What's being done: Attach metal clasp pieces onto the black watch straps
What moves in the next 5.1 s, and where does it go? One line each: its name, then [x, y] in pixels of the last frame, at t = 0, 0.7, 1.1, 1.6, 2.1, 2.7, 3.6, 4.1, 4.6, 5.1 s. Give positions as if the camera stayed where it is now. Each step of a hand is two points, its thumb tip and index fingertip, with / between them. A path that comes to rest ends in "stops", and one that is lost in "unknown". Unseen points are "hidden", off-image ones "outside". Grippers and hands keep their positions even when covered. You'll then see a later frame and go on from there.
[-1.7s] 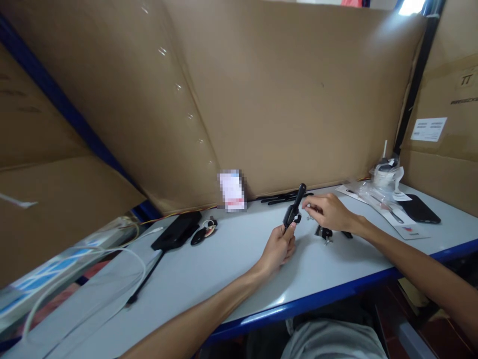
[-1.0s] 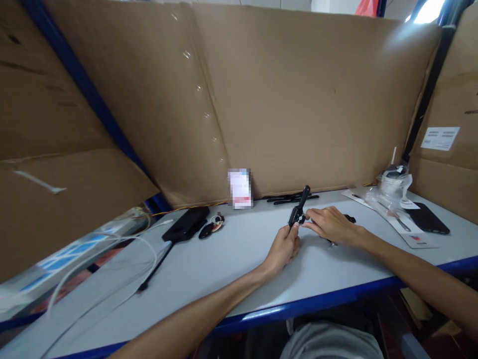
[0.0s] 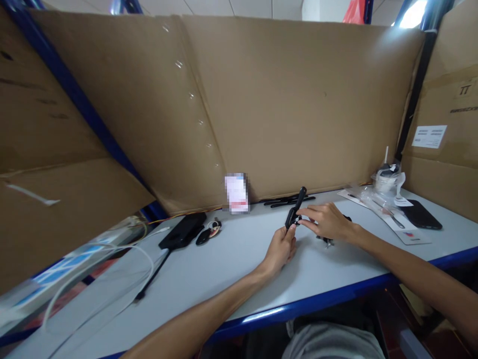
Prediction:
black strap with clasp: [294, 213] [295, 221] [291, 235] [278, 239] [273, 236] [271, 237] [253, 238] [332, 193] [334, 197] [319, 197]
left hand: [301, 222]/[292, 236] [305, 225]/[292, 240] [304, 237]/[284, 246] [299, 242]/[279, 248] [293, 220]/[284, 243] [290, 216]/[285, 243] [291, 214]/[292, 243] [287, 209]/[292, 230] [290, 210]/[292, 230] [281, 203]/[280, 218]
right hand: [300, 220]/[298, 215] [304, 220]/[296, 218] [306, 234]/[300, 232] [302, 240]/[300, 237] [300, 236]/[304, 231] [299, 237]/[302, 231] [308, 211]/[319, 223] [346, 191]/[350, 198] [345, 196]/[348, 200] [331, 194]/[333, 198]

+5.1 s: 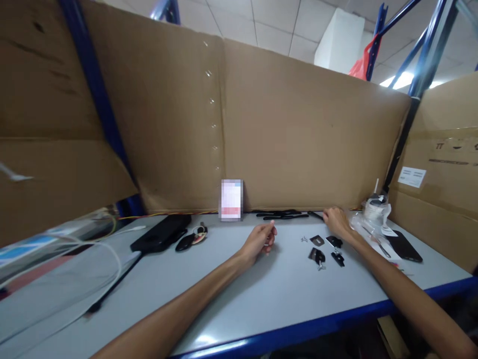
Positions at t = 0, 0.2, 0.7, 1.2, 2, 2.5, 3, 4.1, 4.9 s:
black strap with clasp: [320, 217] [339, 222] stops
black strap with clasp: [285, 216] [285, 216] [282, 219] [277, 228] [285, 233] [287, 234] [288, 230] [288, 229] [291, 234]
square metal clasp plate: [317, 240] [317, 240] [317, 240] [317, 240] [317, 240] [316, 244] [306, 228] [293, 232] [295, 244]
left hand: [278, 219]/[274, 234] [273, 217]/[269, 230] [271, 217]/[266, 227] [277, 217]/[275, 229] [285, 236]/[282, 243] [286, 233]/[285, 242] [287, 233]/[285, 241] [288, 233]/[284, 244] [298, 242]/[287, 249]
right hand: [323, 216]/[325, 219] [302, 219]/[300, 219] [288, 222]/[285, 223] [287, 229]/[285, 229] [315, 235]/[310, 233] [319, 251]/[315, 240] [304, 230]/[314, 232] [289, 238]/[293, 237] [288, 235]/[296, 237]

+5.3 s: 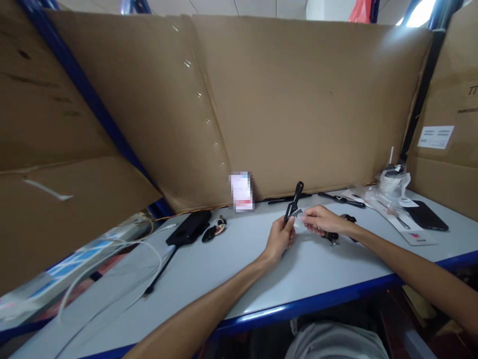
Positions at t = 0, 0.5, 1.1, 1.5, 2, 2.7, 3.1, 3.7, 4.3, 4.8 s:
black strap with clasp: [291, 209] [296, 217] [297, 219] [296, 218] [293, 218] [292, 218] [292, 218] [293, 219] stops
black clasp piece: [332, 236] [332, 236] [332, 236] [332, 236] [332, 236] [330, 237] [331, 236] [330, 227] [308, 212] [303, 219]
left hand: [299, 215]/[293, 226] [306, 223]/[300, 231] [306, 222]/[302, 228] [304, 222]/[300, 227] [300, 221]/[298, 226] stops
right hand: [299, 219]/[308, 227] [301, 216]/[310, 223] [303, 218]/[309, 225] [305, 213]/[308, 221] [322, 215]/[316, 213] [325, 237]/[325, 231] [327, 240]/[328, 229] [326, 235]/[332, 227] [309, 211]/[312, 213] [306, 215]/[306, 212]

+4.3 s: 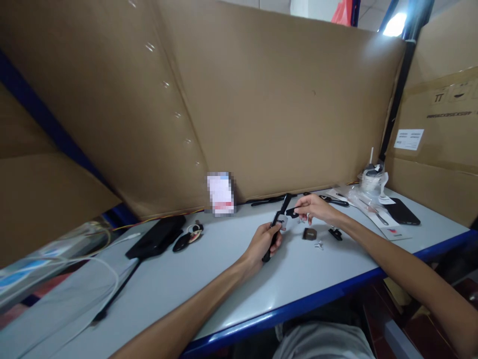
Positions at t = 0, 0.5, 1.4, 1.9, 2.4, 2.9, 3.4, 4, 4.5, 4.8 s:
black clasp piece: [292, 213] [286, 221] stops
black clasp piece: [333, 218] [333, 218] [333, 218] [333, 218] [333, 218] [333, 218] [333, 218] [326, 217] [325, 209] [324, 210]
right hand: [293, 212]/[297, 214] [290, 216]/[290, 213] [284, 216]/[287, 218] [283, 220]/[291, 222] [282, 220]/[291, 222] [281, 221]/[291, 222] [309, 190]/[315, 200] [325, 222]/[328, 219] [325, 206]/[322, 207] [325, 200]/[322, 202]

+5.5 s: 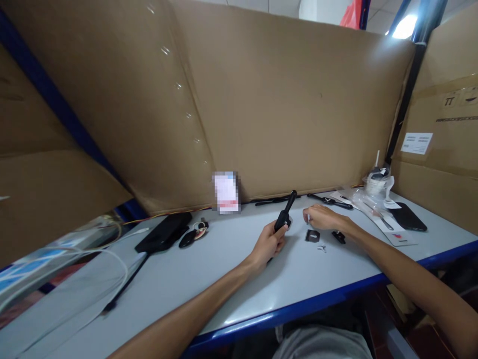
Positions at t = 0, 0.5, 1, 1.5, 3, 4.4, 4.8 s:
small silver screw: [308, 219] [298, 209] hidden hidden hidden [288, 227] [287, 227]
right hand: [313, 221]/[306, 222] [302, 209]/[296, 210] [295, 222]/[285, 226] [294, 223]/[282, 227] [285, 222]/[286, 224] stops

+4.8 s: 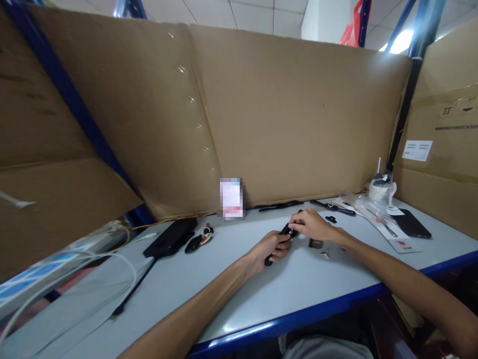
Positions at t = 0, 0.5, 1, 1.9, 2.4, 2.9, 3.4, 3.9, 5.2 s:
black strap with clasp: [287, 231] [287, 230] [286, 228] [284, 230] [285, 231] [286, 230] [286, 231] [286, 231] [286, 220]
small silver screw: [291, 232] [290, 230] [289, 228] [287, 228] [288, 229] [290, 229] [291, 230] hidden [292, 223]
left hand: [294, 237]/[283, 240] [294, 236]/[283, 240] [291, 234]/[282, 239] [288, 233]/[282, 236] [290, 235]/[284, 238] [291, 235]/[284, 238] [292, 236]/[282, 238] [293, 237]/[283, 239] [292, 226]/[284, 234]
right hand: [290, 226]/[292, 230] [289, 227]/[288, 230] [293, 237]/[295, 226] [293, 231]/[285, 225] [288, 230]/[293, 238] stops

